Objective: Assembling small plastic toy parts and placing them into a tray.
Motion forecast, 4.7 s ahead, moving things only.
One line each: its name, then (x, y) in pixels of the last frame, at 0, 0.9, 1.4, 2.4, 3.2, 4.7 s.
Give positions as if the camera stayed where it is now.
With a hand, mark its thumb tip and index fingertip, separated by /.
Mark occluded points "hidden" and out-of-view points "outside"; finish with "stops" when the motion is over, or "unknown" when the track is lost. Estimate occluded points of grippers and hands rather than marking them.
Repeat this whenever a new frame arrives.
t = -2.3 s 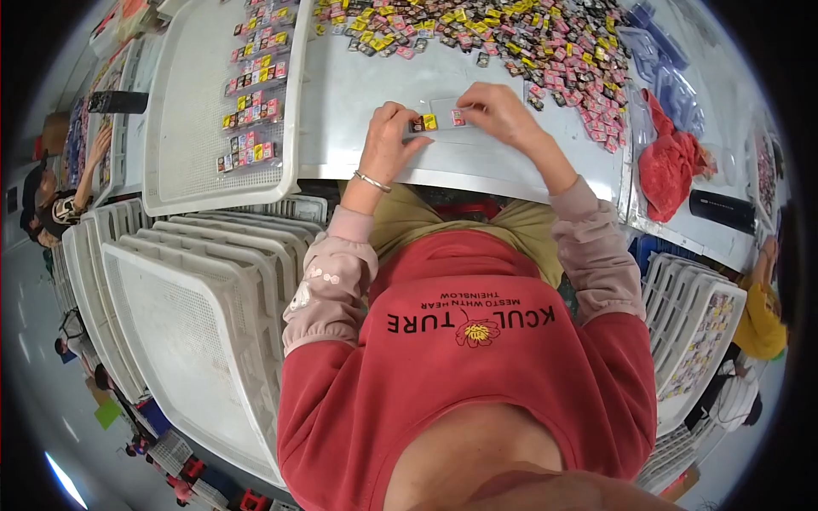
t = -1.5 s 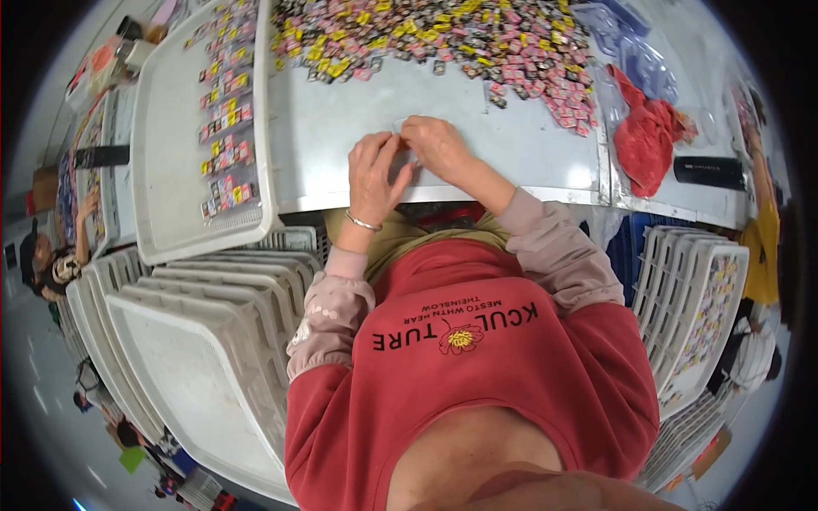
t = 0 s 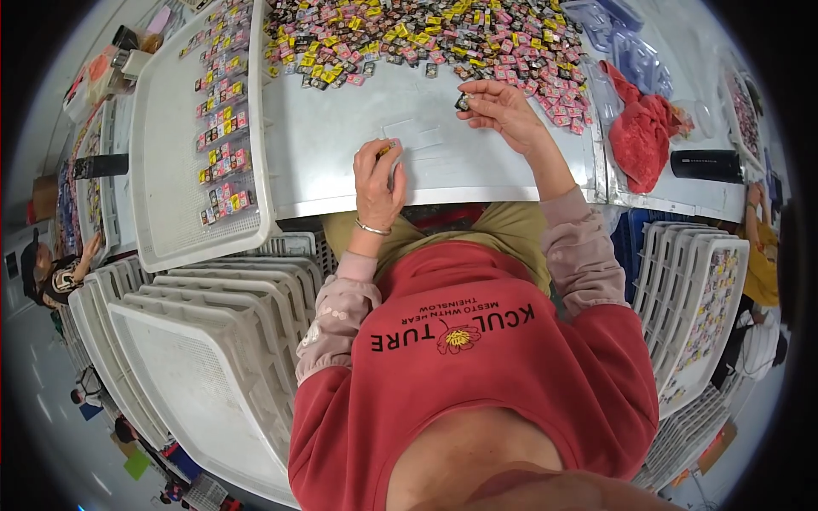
black toy tile: (463, 102) (408, 131) (411, 122) (403, 144) stops
pink toy tile: hidden hidden hidden hidden (482, 95) (414, 146)
right hand: (469, 102)/(459, 90) (412, 131)/(404, 123) (414, 127)/(403, 117) (408, 134)/(404, 131) (483, 99)/(481, 87) (427, 133)/(419, 127)

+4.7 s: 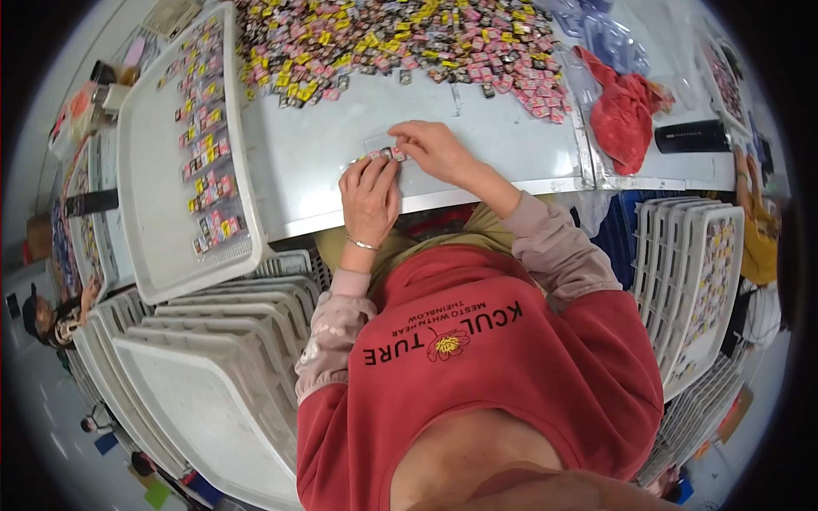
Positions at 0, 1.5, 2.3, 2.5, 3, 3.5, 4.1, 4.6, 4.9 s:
yellow toy tile: hidden (377, 137) (389, 117) (412, 132) (404, 151) stops
pink toy tile: hidden hidden hidden hidden hidden hidden (463, 110) (434, 131) (428, 133)
left hand: (390, 182)/(396, 162) (366, 139)/(371, 133) (364, 128)/(362, 119) (399, 168)/(397, 150) (404, 170)/(405, 153) (391, 180)/(399, 157) (407, 173)/(407, 152) (403, 143)/(411, 137) (389, 155)/(389, 141)
right hand: (409, 139)/(400, 134) (392, 133)/(383, 126) (396, 121)/(382, 115) (415, 129)/(407, 124) (416, 152)/(410, 149) (506, 78)/(500, 66) (472, 116)/(463, 94) (436, 136)/(424, 102) (430, 137)/(422, 118)

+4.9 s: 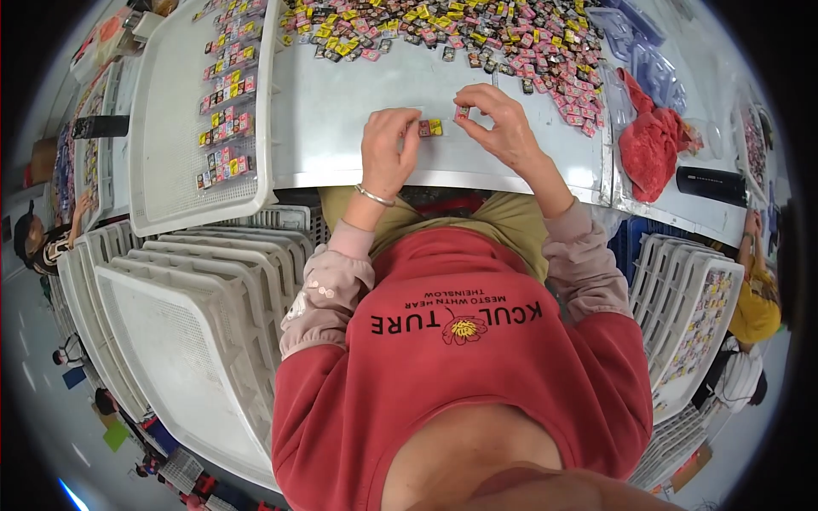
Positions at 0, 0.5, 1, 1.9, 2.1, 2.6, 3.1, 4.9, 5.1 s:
pink toy tile: (461, 111) (443, 124) stops
dark brown toy tile: hidden hidden hidden (420, 86) (398, 113) stops
left hand: (416, 125)/(419, 112) (431, 149)/(436, 130) (425, 148)/(434, 128) (383, 141)/(382, 126) (398, 147)/(400, 131) (395, 146)/(396, 130) (386, 142)/(385, 123) (409, 149)/(401, 115) (412, 144)/(404, 111)
right hand: (461, 117)/(457, 96) (445, 137)/(441, 126) (457, 133)/(454, 111) (428, 90)/(421, 76) (411, 116)/(401, 106) (418, 100)/(407, 79) outside (469, 44)/(464, 38) outside

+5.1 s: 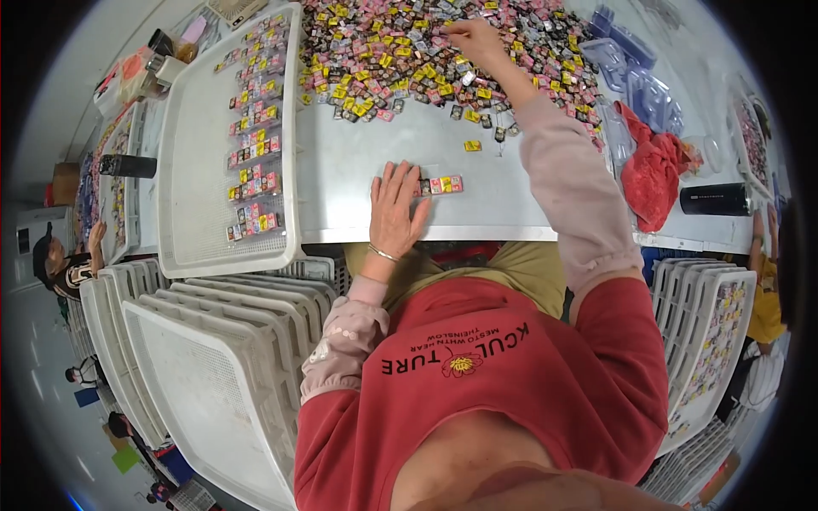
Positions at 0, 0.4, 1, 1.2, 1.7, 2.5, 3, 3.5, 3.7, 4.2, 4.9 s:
light grey toy tile: hidden (425, 38) (445, 109) (433, 154) (424, 174) stops
pink toy tile: hidden hidden hidden hidden hidden hidden hidden (485, 106) (466, 131) (486, 140) (486, 140)
left hand: (428, 199)/(419, 168) (409, 193)/(401, 171) (399, 188)/(394, 171) (417, 198)/(412, 177) (426, 204)/(424, 182) (373, 184)/(370, 168) (429, 206)/(428, 173) (372, 184)/(366, 165) (378, 183)/(376, 165) (394, 192)/(391, 173) (364, 185)/(361, 167)
right hand: (450, 35)/(445, 28) (432, 44)/(424, 35) (446, 103)/(437, 94) (435, 149)/(429, 139) (428, 166)/(423, 163) (477, 153)/(488, 145) (492, 117)/(487, 105) (494, 107)/(487, 92) (475, 133)/(468, 117) (486, 87)/(481, 79) (481, 44)/(476, 38)

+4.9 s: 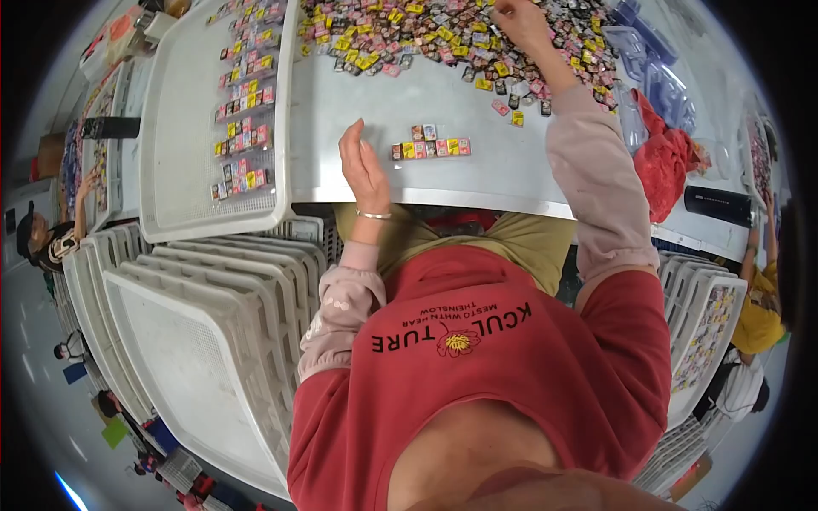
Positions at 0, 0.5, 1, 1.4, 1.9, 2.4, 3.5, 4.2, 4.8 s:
light grey toy tile: hidden (464, 99) (473, 100) (481, 101) stops
dark brown toy tile: hidden hidden (426, 46) (432, 54) (458, 110) (457, 103) stops
left hand: (363, 143)/(360, 124) (374, 141)/(378, 126) (373, 141)/(378, 127) (355, 140)/(361, 126) (372, 142)/(371, 128) (371, 142)/(373, 127) (425, 158)/(425, 133) (433, 166)/(437, 141) (429, 162)/(434, 139)
right hand: (498, 10)/(494, 4) (465, 102)/(457, 94) (433, 48)/(427, 40) (442, 54)/(438, 48) (458, 96)/(451, 94) (491, 70)/(486, 65) (446, 119)/(436, 110) (444, 123)/(442, 121) (447, 151)/(444, 148)

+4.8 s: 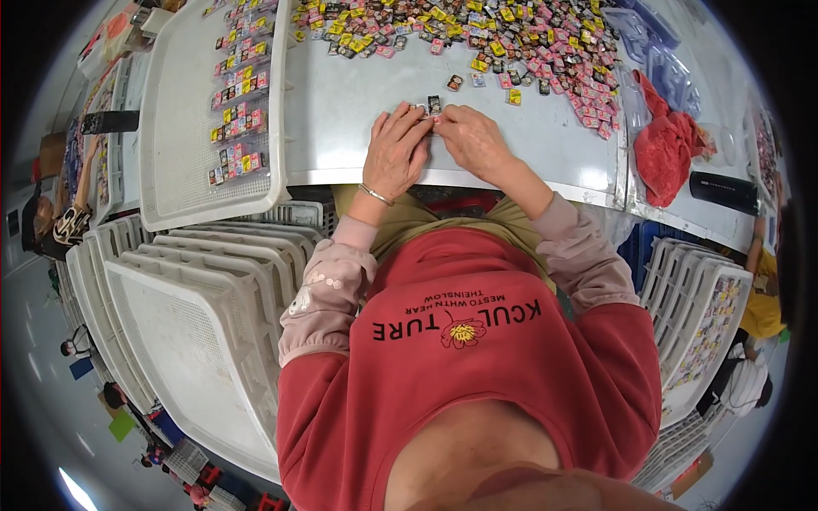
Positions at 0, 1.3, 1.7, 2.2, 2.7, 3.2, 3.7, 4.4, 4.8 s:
left hand: (425, 142)/(430, 119) (430, 147)/(436, 126) (431, 146)/(437, 131) (432, 147)/(438, 128) (431, 148)/(438, 129) (437, 152)/(440, 119) (371, 126)/(371, 127) (378, 122)/(377, 130) (378, 116)/(383, 120)
right hand: (444, 130)/(440, 128) (435, 94)/(436, 90) (436, 105)/(435, 102) (460, 113)/(439, 100) (461, 122)/(433, 106) (479, 150)/(447, 125) (466, 138)/(461, 91) (461, 134)/(456, 99) (457, 142)/(455, 107)

